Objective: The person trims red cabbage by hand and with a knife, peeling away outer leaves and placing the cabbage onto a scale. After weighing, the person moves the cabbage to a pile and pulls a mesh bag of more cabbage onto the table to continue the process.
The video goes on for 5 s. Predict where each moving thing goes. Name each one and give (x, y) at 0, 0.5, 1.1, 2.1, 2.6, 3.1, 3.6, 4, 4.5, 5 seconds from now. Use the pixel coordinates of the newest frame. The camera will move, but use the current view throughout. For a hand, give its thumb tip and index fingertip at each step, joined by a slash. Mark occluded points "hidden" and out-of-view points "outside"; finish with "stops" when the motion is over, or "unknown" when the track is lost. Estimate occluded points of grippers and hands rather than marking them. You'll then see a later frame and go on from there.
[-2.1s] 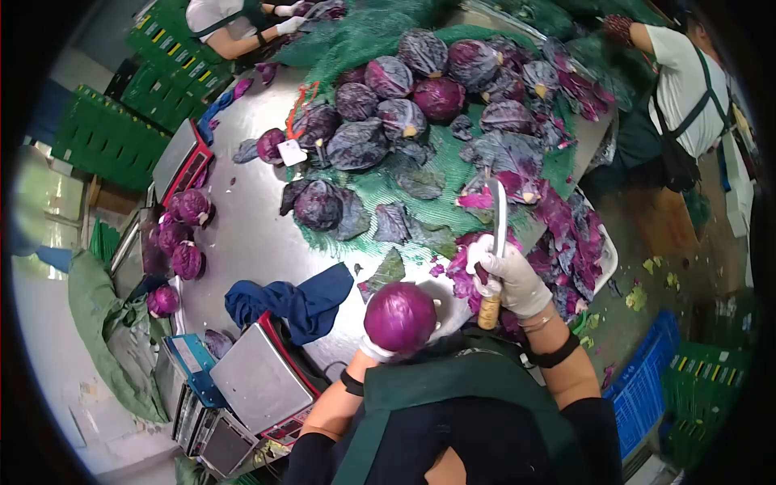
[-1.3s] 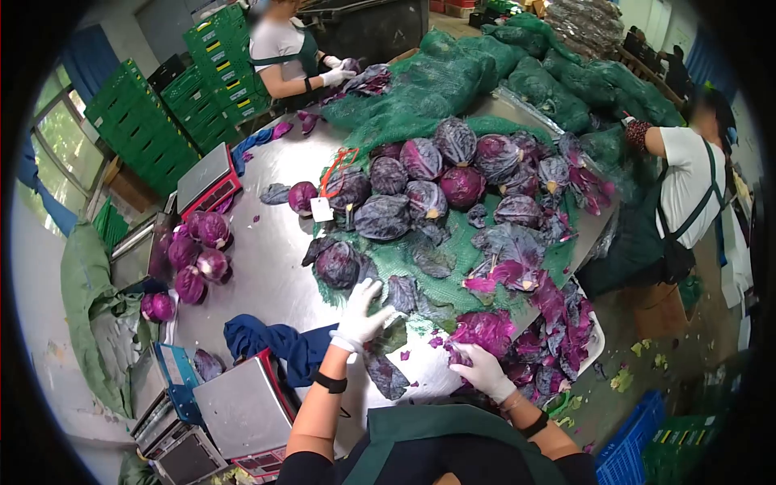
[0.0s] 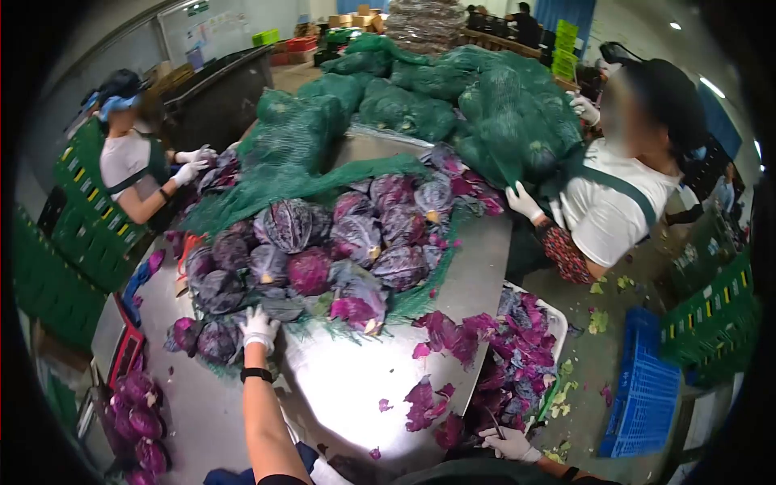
knife with wooden handle: (497, 429) (466, 434) (555, 390) (592, 399) (568, 395) (452, 418) (331, 414) (463, 351) (437, 367) (430, 407)
full green mesh bag of cabbages: (515, 127) (515, 127) (515, 127) (515, 127) (515, 127) (445, 258) (386, 308) (375, 327) (361, 351) (365, 346)
open green mesh bag with cabbage heap: (321, 255) (234, 283) stops
bunch of loose purple cabbage leaves: (428, 404) (428, 404) (428, 404) (451, 427) hidden hidden hidden hidden hidden hidden
left hand: (276, 323)/(268, 316) (234, 376)/(230, 361) (429, 392)/(420, 362) (474, 412)/(467, 390) (363, 415)/(334, 396) (449, 371)/(466, 368) (290, 421)/(276, 408) (319, 403)/(266, 382) (292, 406)/(245, 383) (282, 402)/(244, 380)
right hand: (487, 441)/(483, 437) (473, 449)/(472, 435) (552, 406)/(559, 384) (581, 406)/(585, 390) (549, 413)/(559, 382) (500, 371)/(503, 343) (340, 441)/(327, 419) (462, 375)/(460, 369) (430, 375)/(432, 377) (427, 417)/(426, 425)

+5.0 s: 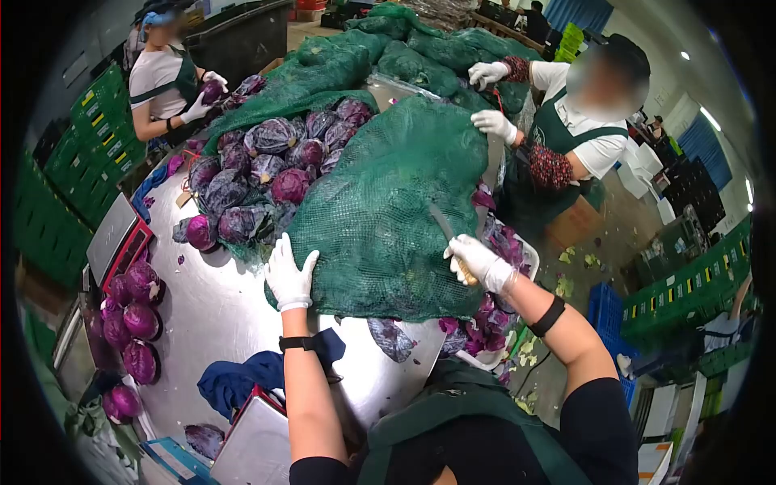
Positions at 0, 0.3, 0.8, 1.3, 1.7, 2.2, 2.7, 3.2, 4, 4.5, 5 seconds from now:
knife with wooden handle: (452, 240) (461, 298) (435, 304) (445, 337) (423, 299) (398, 312) hidden hidden hidden (432, 292) (482, 203)
full green mesh bag of cabbages: (388, 218) (394, 216) (408, 214) (421, 209) (431, 204) (435, 211) (426, 205) (415, 210) (387, 186) stops
left hand: (317, 254)/(282, 234) (313, 252)/(283, 234) (312, 252)/(286, 235) (402, 298)/(400, 287) (393, 301)/(386, 300) (357, 331)/(350, 329) (294, 285)/(287, 289) (311, 294)/(299, 292) (276, 226)/(265, 204) (329, 294)/(311, 282) (492, 329)/(494, 314)
right hand: (451, 249)/(448, 261) (463, 307)/(461, 319) (439, 329)/(441, 330) (455, 348)/(458, 350) (425, 324)/(428, 317) (409, 334)/(410, 327) (458, 343)/(452, 330) (480, 326)/(480, 315) (410, 293)/(406, 284) (440, 305)/(438, 298) (466, 230)/(467, 213)

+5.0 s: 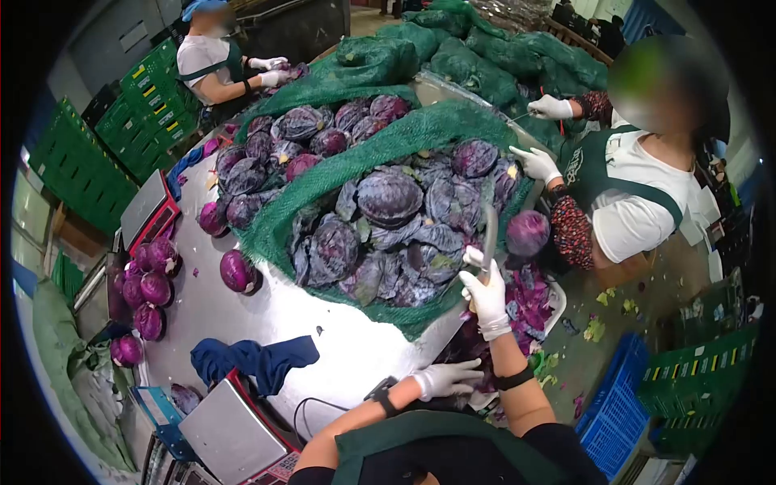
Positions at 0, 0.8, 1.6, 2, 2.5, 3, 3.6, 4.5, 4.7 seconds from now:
knife with wooden handle: (487, 249) (491, 271) (492, 312) (492, 326) (432, 343) (442, 363) (436, 370) (482, 365) (423, 384)
leafy red cabbage: (418, 274) (461, 261) (414, 358) (407, 363) (420, 366) (404, 359) (405, 360) (380, 390) (400, 388)
left hand: (467, 385)/(476, 368) (443, 303)/(434, 267) (414, 378)/(406, 343) (416, 375)/(400, 336) (418, 392)/(408, 364) (414, 379)/(399, 345) (411, 383)/(394, 346) (388, 401)/(364, 370) (405, 400)/(384, 363)
right hand: (459, 277)/(469, 255) (469, 299)/(478, 253) (416, 377)/(436, 344) (471, 349)/(489, 336) (435, 351)/(435, 340) (450, 381)/(451, 369) (437, 382)/(436, 385) (462, 378)/(475, 356) (427, 400)/(432, 376)

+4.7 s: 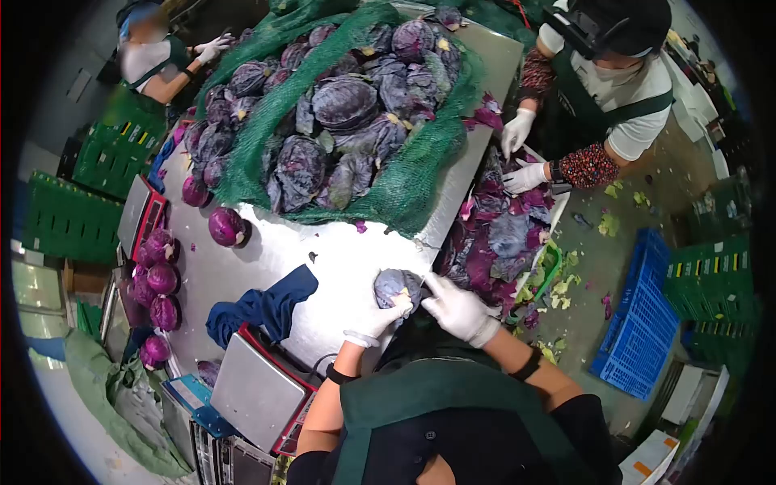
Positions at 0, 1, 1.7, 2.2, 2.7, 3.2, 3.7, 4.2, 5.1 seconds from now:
knife with wooden handle: (421, 283) (396, 268) (431, 233) (414, 247) (410, 286) (401, 260) (423, 246) (422, 278) (442, 229)
leafy red cabbage: (398, 292) (399, 282) (390, 292) (368, 285) (397, 300) (404, 277) (397, 289) (399, 276) (385, 285)
left hand: (408, 306)/(377, 270) (418, 303)/(384, 260) (397, 317)/(368, 277) (337, 278)/(361, 269) (402, 330)/(362, 286) (422, 294)/(382, 261) (405, 313)/(377, 265) (410, 297)/(379, 261) (392, 313)/(372, 264)
right hand: (430, 300)/(429, 272) (412, 283)/(415, 269) (432, 267)/(439, 226) (413, 271)/(405, 250) (404, 274)/(389, 283) (418, 272)/(415, 246) (434, 257)/(430, 252) (416, 280)/(424, 267) (446, 253)/(446, 233)

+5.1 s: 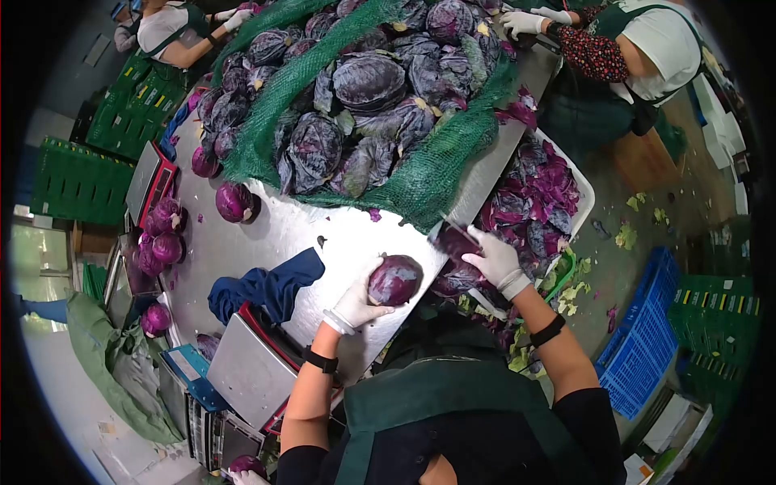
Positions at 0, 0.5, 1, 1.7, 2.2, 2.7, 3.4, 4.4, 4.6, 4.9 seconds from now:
knife with wooden handle: (461, 230) (429, 259) (526, 212) (394, 173) (450, 210) (426, 279) hidden hidden (519, 209) (469, 223)
leafy red cabbage: (394, 280) (407, 282) (280, 269) (185, 248) stops
leafy red cabbage: (313, 149) (313, 149) (313, 149) (321, 175) (410, 281) (404, 278) (400, 283) (383, 282) (374, 280) (394, 287)
left hand: (397, 312)/(382, 259) (413, 309)/(406, 260) (265, 288)/(293, 260) (342, 193)/(294, 162) (412, 308)/(393, 262) (418, 297)/(375, 260) (411, 299)/(385, 264) (386, 300)/(360, 266) (379, 303)/(360, 265) (400, 311)/(380, 267)
right hand: (462, 256)/(465, 234) (433, 266)/(438, 260) (513, 234)/(519, 232) (379, 184)/(377, 173) (448, 227)/(450, 221) (434, 293)/(438, 288) (469, 260)/(469, 251) (453, 246)/(453, 243) (496, 219)/(509, 200) (401, 281)/(408, 274)

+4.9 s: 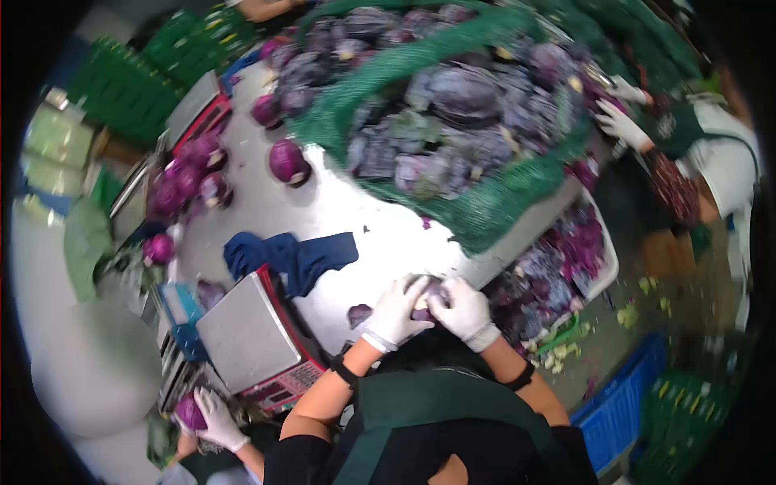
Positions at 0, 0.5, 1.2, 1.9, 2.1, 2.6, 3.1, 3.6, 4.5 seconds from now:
knife with wooden handle: (518, 262) (437, 258) (406, 239) (393, 251) (390, 254) (381, 262) (382, 261) (382, 265) (448, 283)
leafy red cabbage: (428, 298) (433, 283) (420, 268) (403, 279) (402, 282) (403, 278) (402, 285) (400, 282) (414, 271)
left hand: (427, 324)/(424, 276) (425, 316)/(407, 272) (413, 312)/(389, 268) (401, 307)/(380, 264) (402, 305)/(380, 264) (399, 283)/(385, 254) (411, 309)/(376, 263) (395, 312)/(372, 274) (390, 317)/(373, 284)
right hand: (440, 296)/(448, 291) (437, 288)/(434, 261) (410, 273)/(412, 257) (534, 282)/(534, 270) (445, 297)/(446, 278) (402, 276)/(395, 255) (401, 274)/(403, 266) (395, 285)/(395, 250) (429, 240)/(426, 249)

